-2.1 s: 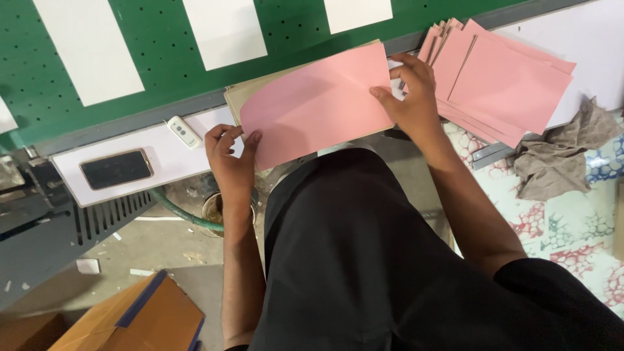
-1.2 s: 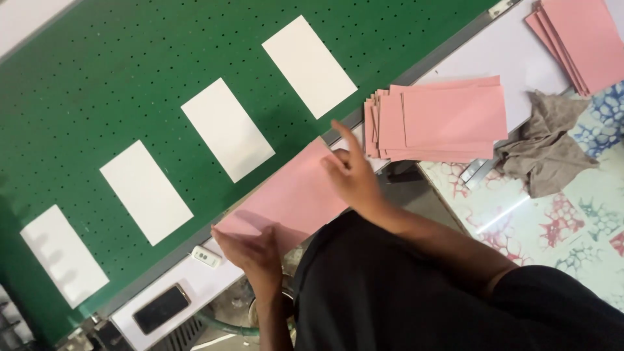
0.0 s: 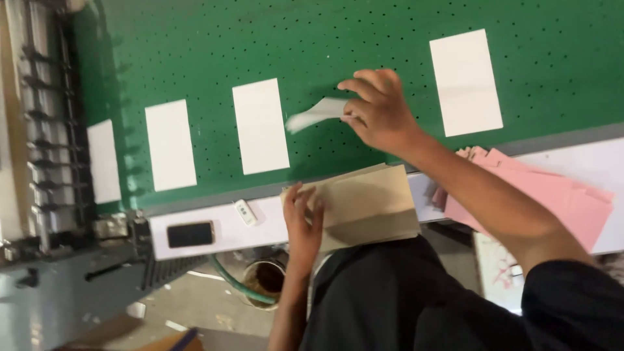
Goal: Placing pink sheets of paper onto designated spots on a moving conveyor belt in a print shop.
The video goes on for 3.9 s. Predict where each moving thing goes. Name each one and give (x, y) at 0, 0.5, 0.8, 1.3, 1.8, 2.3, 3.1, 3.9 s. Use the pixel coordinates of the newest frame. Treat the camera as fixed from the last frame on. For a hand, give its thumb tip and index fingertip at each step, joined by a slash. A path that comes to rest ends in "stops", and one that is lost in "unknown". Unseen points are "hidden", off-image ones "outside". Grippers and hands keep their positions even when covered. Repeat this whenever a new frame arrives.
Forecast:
pink paper sheet: (320, 113) (371, 139) (356, 175) (347, 172) (340, 174) (337, 173) (343, 172) (390, 176)
left hand: (321, 204)/(308, 186) (283, 175)/(287, 171) (286, 184)/(278, 185) (282, 182)/(275, 175) (282, 181)/(274, 172) (325, 185)/(306, 156) (324, 193)/(284, 168) (315, 184)/(291, 158)
right hand: (350, 119)/(352, 116) (416, 156)/(419, 147) (394, 192)/(398, 189) (393, 187)/(400, 188) (393, 186)/(404, 186) (330, 184)/(348, 148) (381, 168)/(420, 136) (464, 155)/(493, 138)

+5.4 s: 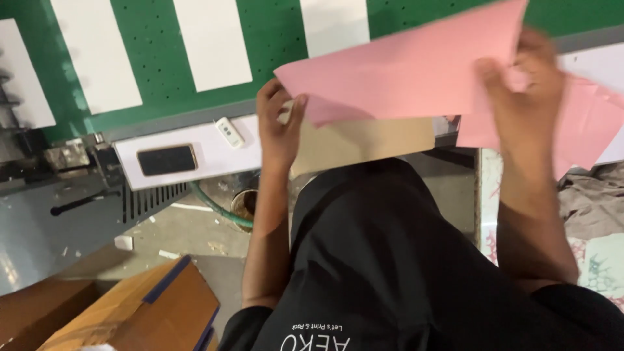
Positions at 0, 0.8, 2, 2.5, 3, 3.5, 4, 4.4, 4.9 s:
pink paper sheet: (400, 73) (349, 110) (354, 104) (477, 99) (558, 118) stops
pink paper sheet: (334, 24) (334, 24) (334, 24) (334, 24) (334, 24) (524, 8) (383, 113) (350, 124) (350, 121)
tan cardboard sheet: (363, 141) hidden hidden (374, 66) hidden hidden hidden hidden hidden
left hand: (304, 98)/(298, 90) (281, 129)/(272, 119) (332, 122)/(323, 89) (350, 124)/(332, 101) (344, 119)/(331, 93) (363, 98)/(353, 75) (302, 139)/(293, 137) (287, 148)/(277, 141) (289, 149)/(277, 139)
right hand: (477, 61)/(481, 66) (404, 102)/(409, 97) (374, 92)/(426, 43) (616, 79)/outside (452, 45)/(486, 6) (507, 32)/(548, 43) (438, 101)/(443, 95) (403, 114)/(409, 107) (404, 109)/(415, 102)

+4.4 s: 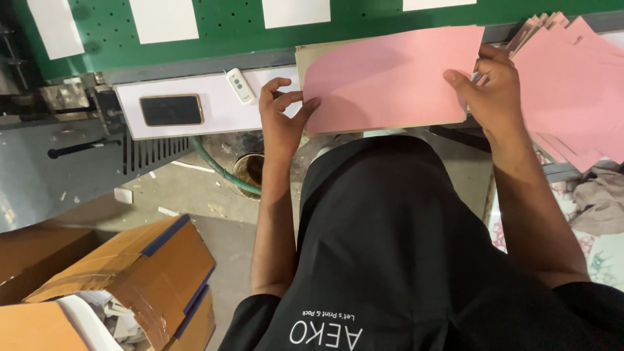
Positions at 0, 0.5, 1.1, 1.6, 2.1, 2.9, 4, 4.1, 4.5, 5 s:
pink paper sheet: (390, 80) (390, 78) (387, 71) (402, 71) (603, 84) (586, 96) stops
pink paper sheet: (439, 4) (439, 4) (439, 4) (439, 4) (439, 4) outside (385, 82) (387, 83) (384, 87) (387, 77)
left hand: (318, 103)/(308, 94) (319, 104)/(308, 91) (323, 100)/(290, 60) (370, 95)/(357, 58) (376, 84)/(362, 48) (382, 82)/(377, 56) (316, 110)/(308, 104) (316, 111)/(307, 105) (319, 111)/(309, 101) (342, 110)/(348, 63)
right hand: (447, 76)/(454, 69) (448, 71)/(459, 65) (445, 71)/(485, 45) (437, 72)/(509, 32) outside outside (447, 80)/(455, 81) (447, 80)/(457, 83) (447, 81)/(457, 81) (411, 88)/(476, 39)

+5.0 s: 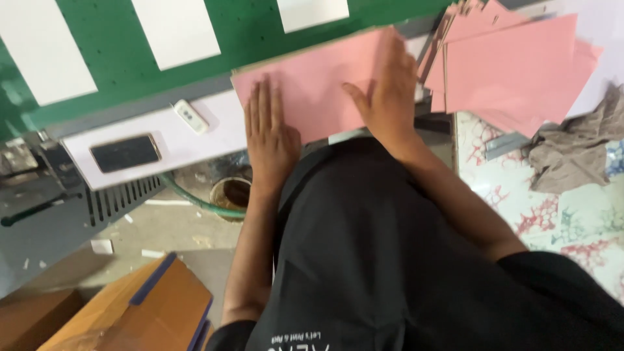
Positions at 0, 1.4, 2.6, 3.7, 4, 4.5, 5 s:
pink paper sheet: (320, 88) (500, 80) (500, 80) (500, 80) hidden hidden hidden
pink paper sheet: hidden hidden (325, 101) (324, 99) (429, 64) (507, 79) (507, 79)
pink paper sheet: (312, 14) (312, 14) (312, 14) (312, 14) (312, 14) (312, 14) (316, 51)
left hand: (282, 126)/(274, 83) (318, 102)/(308, 78) (245, 131)/(237, 127) (292, 123)/(283, 87) (312, 116)/(281, 87) (313, 108)/(289, 79) (330, 93)/(303, 59)

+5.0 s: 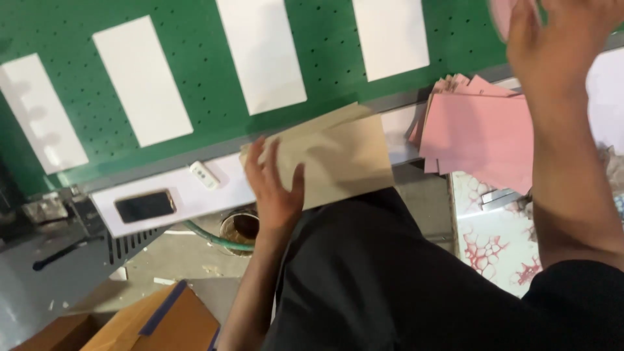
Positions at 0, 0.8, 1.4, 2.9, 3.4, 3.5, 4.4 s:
pink paper sheet: (322, 107) (290, 174) (298, 169) (496, 128) (487, 141) stops
pink paper sheet: (392, 37) hidden hidden hidden hidden (529, 14) (300, 183)
left hand: (300, 166)/(270, 142) (237, 214)/(229, 213) (242, 215)/(229, 213) (319, 159)/(301, 135) (318, 167)/(308, 146) (316, 166)/(308, 147) (238, 227)/(231, 225)

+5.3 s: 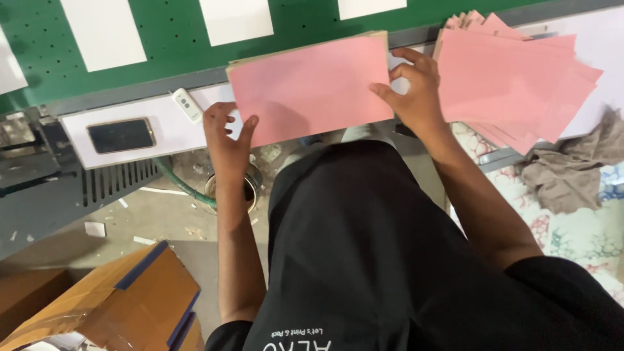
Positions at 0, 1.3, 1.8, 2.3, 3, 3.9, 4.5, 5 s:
pink paper sheet: (312, 90) (495, 61) (513, 85) stops
pink paper sheet: outside outside outside outside (298, 109) (300, 106) (314, 105) (427, 54)
left hand: (256, 120)/(236, 105) (325, 62)/(310, 31) (315, 76)/(307, 51) (316, 35)/(288, 1) (243, 132)/(234, 132) (244, 135)/(234, 130) (294, 122)/(266, 90) (323, 102)/(266, 72)
right hand: (371, 89)/(389, 87) (551, 44)/(614, 13) outside (540, 10)/(534, 6) (364, 82)/(374, 80) (363, 87)/(367, 75) (334, 97)/(382, 53) (465, 77)/(526, 49)

